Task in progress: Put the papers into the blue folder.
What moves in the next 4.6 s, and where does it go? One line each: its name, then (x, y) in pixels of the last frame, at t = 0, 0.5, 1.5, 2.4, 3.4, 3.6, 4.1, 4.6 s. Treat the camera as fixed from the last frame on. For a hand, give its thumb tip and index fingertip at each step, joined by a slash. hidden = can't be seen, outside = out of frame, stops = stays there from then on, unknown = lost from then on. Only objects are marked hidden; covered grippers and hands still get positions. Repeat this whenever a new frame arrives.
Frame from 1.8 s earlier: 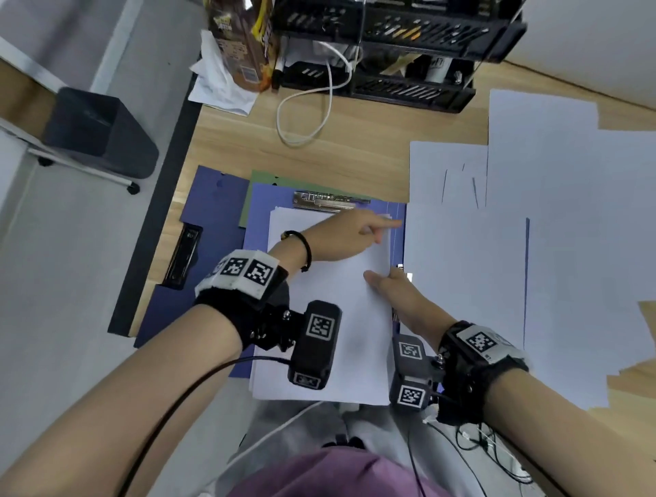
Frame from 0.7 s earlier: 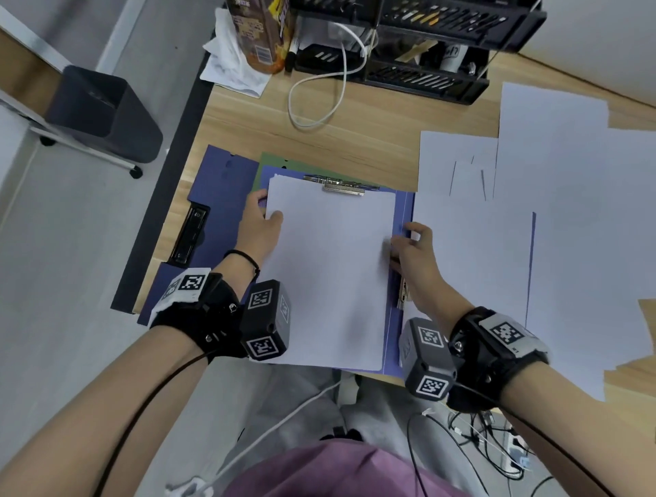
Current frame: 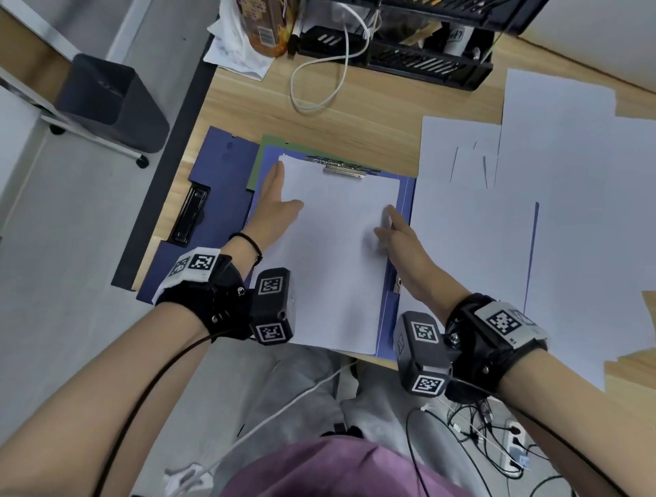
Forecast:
left hand: (299, 200)/(280, 162) (343, 201)/(355, 186) (382, 159)/(384, 167) (311, 150)/(304, 150) (290, 225)/(274, 203) (302, 249)/(277, 209) (297, 246)/(270, 204) (292, 244)/(272, 205)
right hand: (377, 229)/(387, 206) (453, 218)/(443, 233) (438, 200)/(418, 225) (434, 202)/(422, 218) (398, 226)/(395, 222) (393, 195)/(393, 189) (307, 158)/(314, 161) (298, 163)/(310, 151)

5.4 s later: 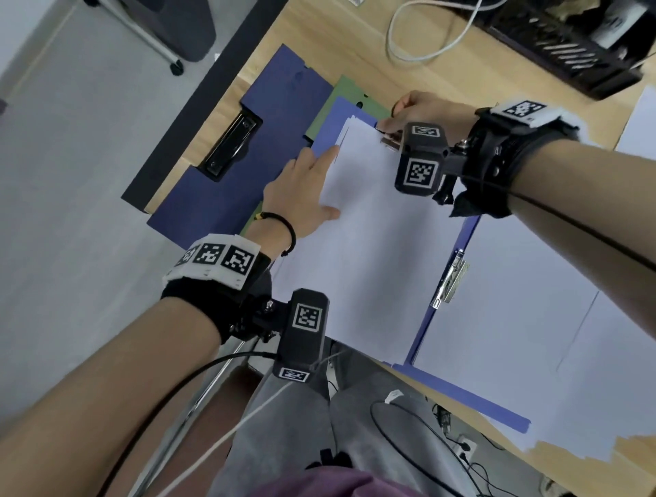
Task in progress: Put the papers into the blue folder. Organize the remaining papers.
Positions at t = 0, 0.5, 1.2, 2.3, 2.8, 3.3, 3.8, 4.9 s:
blue folder: (445, 282) (445, 282) (445, 282) (569, 355) (512, 327) (506, 315) outside outside
left hand: (336, 208)/(331, 147) (331, 207)/(329, 141) (334, 192)/(315, 153) outside (489, 267)/(487, 243) (499, 282)/(490, 255) outside outside
right hand: (380, 124)/(397, 112) (387, 118)/(385, 120) (384, 143)/(384, 124) outside (585, 403)/(577, 383) (554, 381)/(537, 374) outside/(637, 390) outside

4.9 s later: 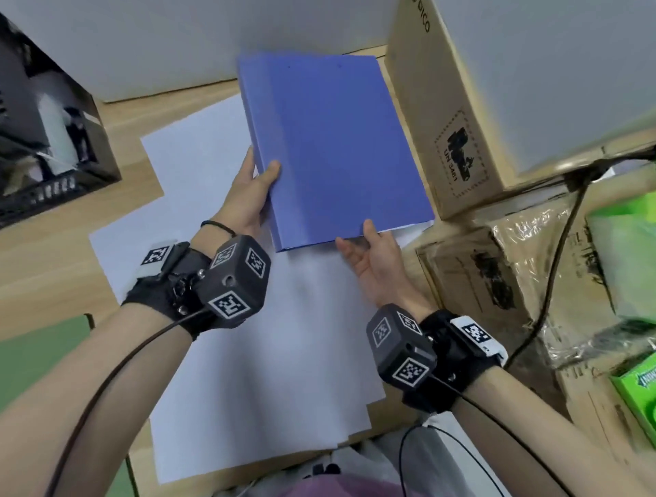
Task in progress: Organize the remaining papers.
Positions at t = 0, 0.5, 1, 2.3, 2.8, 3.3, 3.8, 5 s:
blue folder: (333, 149) (350, 158) stops
bunch of loose white sheets: (282, 343) (282, 343) (286, 316) (276, 335) (273, 332) (279, 331) (297, 308) (306, 323)
left hand: (282, 162)/(276, 142) (254, 220)/(260, 200) (193, 326)/(193, 289) (204, 401)/(176, 343) (191, 396)/(176, 349) (185, 377)/(168, 338) (217, 360)/(201, 311) (237, 378)/(219, 316)
right hand: (364, 219)/(355, 213) (383, 231)/(376, 223) (307, 324)/(329, 295) (238, 377)/(260, 351) (223, 381)/(256, 354) (279, 361)/(286, 375) (281, 328)/(273, 321) (296, 322)/(331, 308)

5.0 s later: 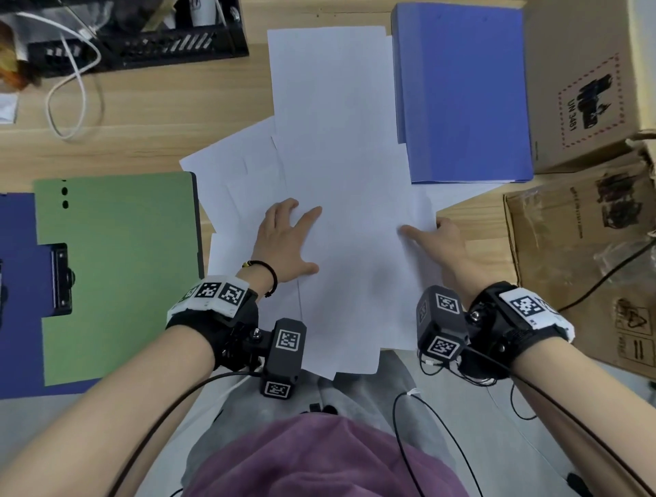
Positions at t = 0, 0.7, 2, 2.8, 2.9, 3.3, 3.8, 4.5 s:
bunch of loose white sheets: (354, 256) (361, 280) (344, 155) (359, 110) (371, 94) (375, 150) (348, 143) (321, 192)
left hand: (320, 265)/(316, 206) (321, 250)/(296, 197) (239, 146)/(221, 108) (230, 86)/(285, 113) (257, 77)/(313, 109) (343, 143)/(332, 105) (295, 189)/(276, 167) (259, 194)/(260, 189)
right hand: (396, 221)/(417, 224) (421, 255)/(414, 241) (420, 162)/(386, 145) (440, 89)/(406, 50) (451, 71)/(419, 30) (447, 121)/(435, 92) (418, 144)/(413, 119) (378, 173)/(368, 166)

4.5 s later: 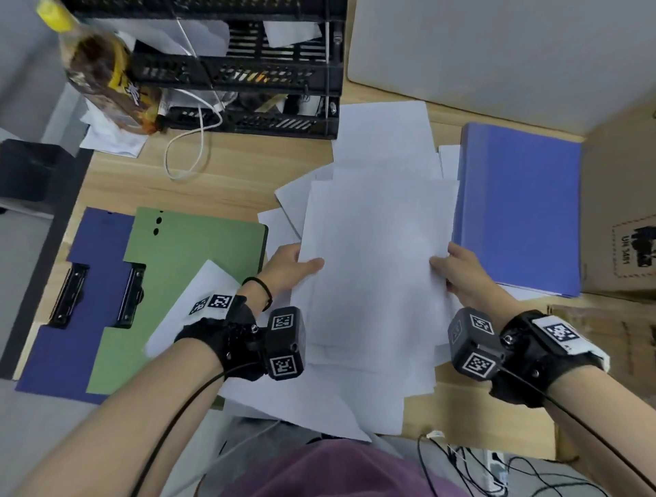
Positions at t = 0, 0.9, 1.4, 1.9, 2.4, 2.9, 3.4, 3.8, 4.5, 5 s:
bunch of loose white sheets: (377, 268) (402, 235) (326, 164) (212, 160) (242, 147) (325, 236) (324, 296) (331, 297) (340, 291) (370, 305)
left hand: (323, 259)/(323, 254) (357, 234)/(351, 220) (279, 181)/(260, 177) (143, 207)/(126, 205) (218, 199)/(204, 199) (273, 220)/(277, 209) (278, 261)/(270, 259) (287, 257)/(283, 251) (304, 277)/(295, 262) (325, 278)/(316, 250)
right hand: (432, 262)/(425, 255) (467, 244)/(457, 231) (403, 262)/(412, 236) (325, 368)/(306, 312) (338, 308)/(319, 308) (430, 287)/(423, 284) (374, 285)/(352, 289) (398, 247)/(360, 260) (386, 293)/(390, 296) (404, 314)/(398, 299)

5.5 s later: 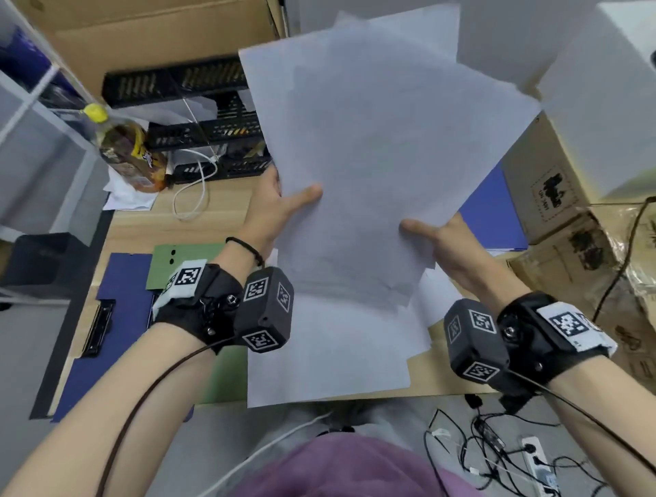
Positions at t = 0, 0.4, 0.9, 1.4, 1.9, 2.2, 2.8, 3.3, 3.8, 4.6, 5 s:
bunch of loose white sheets: (369, 159) (340, 228) (340, 225) (335, 236) (330, 226) (358, 217) (351, 313) (375, 292) (360, 295) (332, 316) (332, 252)
left hand: (323, 190)/(308, 167) (298, 230)/(293, 206) (306, 222)/(305, 185) (298, 209)/(301, 186) (289, 210)/(294, 197) (293, 197)/(301, 188) (288, 285)/(292, 290) (336, 230)/(338, 233) (319, 232)/(326, 230) (275, 270)/(278, 266) (258, 232)/(283, 224)
right hand: (403, 221)/(401, 204) (377, 247)/(376, 223) (373, 232)/(376, 205) (378, 233)/(375, 210) (382, 232)/(375, 223) (419, 208)/(406, 200) (380, 270)/(378, 277) (390, 256)/(386, 256) (371, 255)/(369, 253) (341, 272)/(335, 268) (362, 227)/(356, 221)

